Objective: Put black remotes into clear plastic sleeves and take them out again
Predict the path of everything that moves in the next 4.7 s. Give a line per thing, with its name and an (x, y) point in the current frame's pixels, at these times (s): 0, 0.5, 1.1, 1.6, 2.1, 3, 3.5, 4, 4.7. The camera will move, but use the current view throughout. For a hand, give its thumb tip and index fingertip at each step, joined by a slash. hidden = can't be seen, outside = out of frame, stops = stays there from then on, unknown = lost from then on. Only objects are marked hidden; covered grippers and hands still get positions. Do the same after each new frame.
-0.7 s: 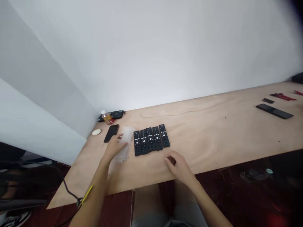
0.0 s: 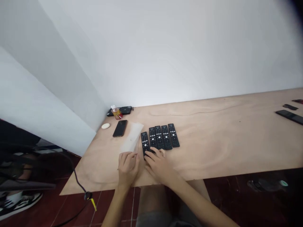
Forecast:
black remote control: (146, 145) (166, 164) (170, 162) (169, 163) (174, 160) (173, 162) (175, 167) (175, 166) (179, 163)
clear plastic sleeve: (131, 139) (131, 139) (131, 139) (131, 139) (131, 139) (131, 139) (131, 139) (131, 139) (150, 144)
left hand: (137, 156)/(138, 154) (159, 169)/(161, 161) (163, 164)/(163, 158) (160, 168)/(161, 159) (135, 157)/(139, 149) (161, 162)/(161, 156) (163, 170)/(167, 166) (142, 160)/(148, 153) (154, 158)/(155, 158)
right hand: (146, 167)/(143, 159) (184, 168)/(177, 166) (182, 162)/(178, 156) (181, 166)/(177, 157) (183, 157)/(178, 157) (181, 164)/(178, 159) (180, 169)/(176, 168) (180, 172)/(175, 166) (182, 168)/(177, 157)

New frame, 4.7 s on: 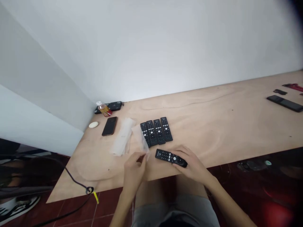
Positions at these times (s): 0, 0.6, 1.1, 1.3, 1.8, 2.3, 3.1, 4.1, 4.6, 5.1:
black remote control: (171, 158) (172, 162) (170, 162) (169, 162) (153, 163) (159, 160) (141, 161) (137, 138) stops
black remote control: (145, 135) (145, 135) (145, 135) (145, 135) (145, 135) (145, 135) (145, 135) (145, 137) (151, 151) (161, 159)
clear plastic sleeve: (141, 141) (144, 146) (144, 165) (146, 166) (156, 162) (164, 159) (142, 167) (138, 142) stops
left hand: (145, 156)/(146, 156) (154, 167)/(161, 161) (168, 169)/(170, 153) (161, 169)/(160, 152) (171, 164)/(172, 148) (156, 165)/(157, 156) (137, 158)/(141, 151) (137, 154)/(141, 144) (139, 157)/(142, 144) (149, 163)/(151, 155)
right hand: (174, 163)/(169, 152) (175, 167)/(169, 157) (172, 168)/(164, 156) (182, 157)/(178, 147) (175, 157)/(171, 145) (186, 155)/(183, 150) (153, 184)/(145, 179) (149, 160)/(144, 151) (157, 169)/(155, 168) (180, 165)/(177, 166)

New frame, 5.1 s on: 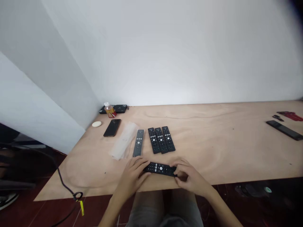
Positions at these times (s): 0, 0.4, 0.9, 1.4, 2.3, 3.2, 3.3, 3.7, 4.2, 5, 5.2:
black remote control: (160, 169) (158, 166) (158, 168) (156, 169) (156, 169) (157, 170) (159, 170) (162, 168) (163, 164) (166, 170) (166, 169)
clear plastic sleeve: hidden hidden hidden hidden hidden hidden hidden (124, 141) (132, 147) (133, 151) (130, 156)
left hand: (148, 172)/(151, 163) (149, 168)/(149, 165) (152, 172)/(148, 170) (149, 169)/(151, 166) (149, 173)/(151, 165) (153, 176)/(155, 165) (155, 178)/(157, 165) (126, 164)/(134, 156) (130, 165)/(133, 165) (145, 167)/(147, 162) (146, 170)/(149, 165)
right hand: (179, 178)/(177, 178) (176, 165)/(170, 162) (175, 162)/(169, 162) (171, 170)/(166, 163) (170, 173)/(166, 163) (170, 175)/(164, 164) (170, 175)/(164, 164) (171, 171)/(166, 165) (170, 172)/(166, 159) (172, 177)/(169, 164) (173, 176)/(170, 163)

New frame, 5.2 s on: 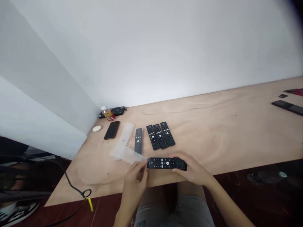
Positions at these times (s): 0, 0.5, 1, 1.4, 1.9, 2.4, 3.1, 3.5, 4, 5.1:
black remote control: (167, 163) (167, 165) (167, 168) (165, 165) (159, 169) (169, 166) (146, 141) stops
black remote control: (153, 137) (153, 137) (153, 137) (153, 137) (153, 137) (153, 137) (153, 137) (154, 143) (166, 165) (163, 166)
clear plastic sleeve: (129, 154) (128, 161) (135, 173) (145, 174) (162, 169) (172, 167) (145, 145) stops
left hand: (146, 167)/(150, 161) (147, 172)/(152, 166) (157, 175)/(160, 161) (160, 175)/(163, 159) (169, 174)/(172, 159) (152, 158)/(156, 152) (139, 158)/(143, 153) (140, 157)/(144, 152) (157, 173)/(157, 162) (154, 171)/(156, 161)
right hand: (174, 170)/(170, 157) (174, 171)/(170, 158) (174, 174)/(169, 160) (182, 162)/(178, 150) (183, 164)/(180, 157) (187, 175)/(173, 170) (146, 156)/(143, 151) (157, 158)/(155, 154) (178, 171)/(177, 169) (174, 171)/(170, 159)

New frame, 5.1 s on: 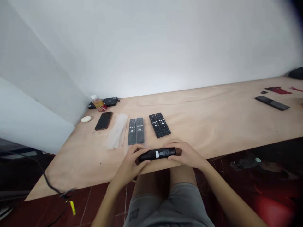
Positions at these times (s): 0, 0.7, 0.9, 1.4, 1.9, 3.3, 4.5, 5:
black remote control: (158, 154) (160, 155) (162, 151) (164, 147) (165, 152) (150, 158) (163, 153) (148, 133)
clear plastic sleeve: hidden (117, 130) (117, 130) (122, 133) (132, 138) (146, 160) (162, 153) (148, 136)
left hand: (149, 159)/(151, 149) (154, 159)/(156, 149) (127, 151)/(133, 142) (122, 148)/(123, 145) (145, 151)/(146, 149) (162, 159)/(165, 143) (144, 146)/(146, 140) (142, 146)/(144, 136)
right hand: (168, 158)/(165, 147) (168, 160)/(162, 148) (169, 155)/(164, 146) (169, 150)/(166, 140) (170, 157)/(166, 146) (171, 151)/(165, 142) (174, 170)/(164, 161) (150, 143)/(145, 136)

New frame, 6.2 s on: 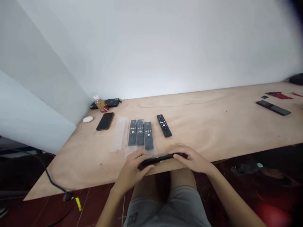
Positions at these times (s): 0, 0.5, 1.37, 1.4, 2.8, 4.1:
black remote control: (160, 159) (159, 157) (162, 159) (163, 159) (168, 155) (163, 157)
clear plastic sleeve: (119, 134) (119, 134) (119, 134) (119, 134) (136, 145) (135, 164)
left hand: (153, 164)/(153, 158) (149, 158)/(152, 152) (157, 164)/(159, 153) (156, 163)/(158, 153) (149, 161)/(153, 156) (155, 163)/(157, 149)
right hand: (174, 156)/(168, 154) (172, 151)/(167, 149) (169, 165)/(164, 154) (169, 165)/(164, 154) (172, 161)/(168, 150) (181, 153)/(175, 145)

